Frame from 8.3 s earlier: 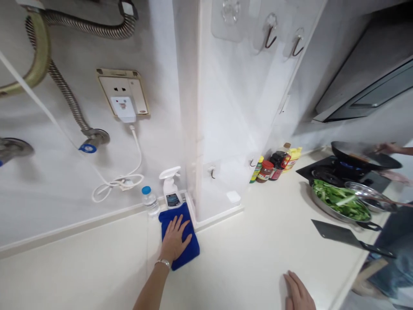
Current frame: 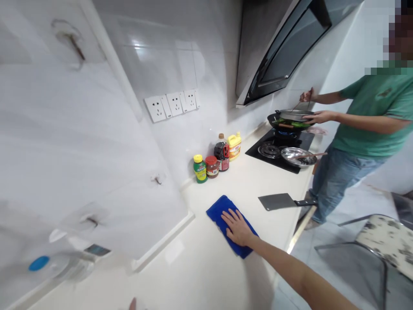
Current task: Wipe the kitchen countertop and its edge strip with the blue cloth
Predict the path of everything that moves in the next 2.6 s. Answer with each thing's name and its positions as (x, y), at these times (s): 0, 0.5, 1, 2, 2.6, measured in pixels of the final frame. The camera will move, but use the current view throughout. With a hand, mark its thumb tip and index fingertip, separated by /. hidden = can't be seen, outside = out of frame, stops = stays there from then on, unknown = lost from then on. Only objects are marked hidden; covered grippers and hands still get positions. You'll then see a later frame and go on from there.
blue cloth: (232, 226) (252, 250) (244, 283) outside outside
right hand: (228, 229)/(221, 215) (243, 250)/(241, 232) (238, 270)/(234, 254) outside/(209, 293) (237, 304)/(227, 289)

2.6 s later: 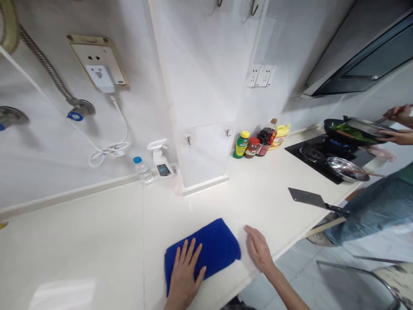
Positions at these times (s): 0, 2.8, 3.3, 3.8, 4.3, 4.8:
blue cloth: (201, 255) (120, 223) (167, 252) (221, 274) outside outside
left hand: (200, 266)/(201, 246) (147, 207)/(143, 198) (193, 243)/(191, 227) (244, 283)/(244, 260) outside/(184, 305) outside
right hand: (250, 241)/(245, 229) (251, 245)/(246, 235) (253, 244)/(247, 232) (255, 245)/(248, 235) stops

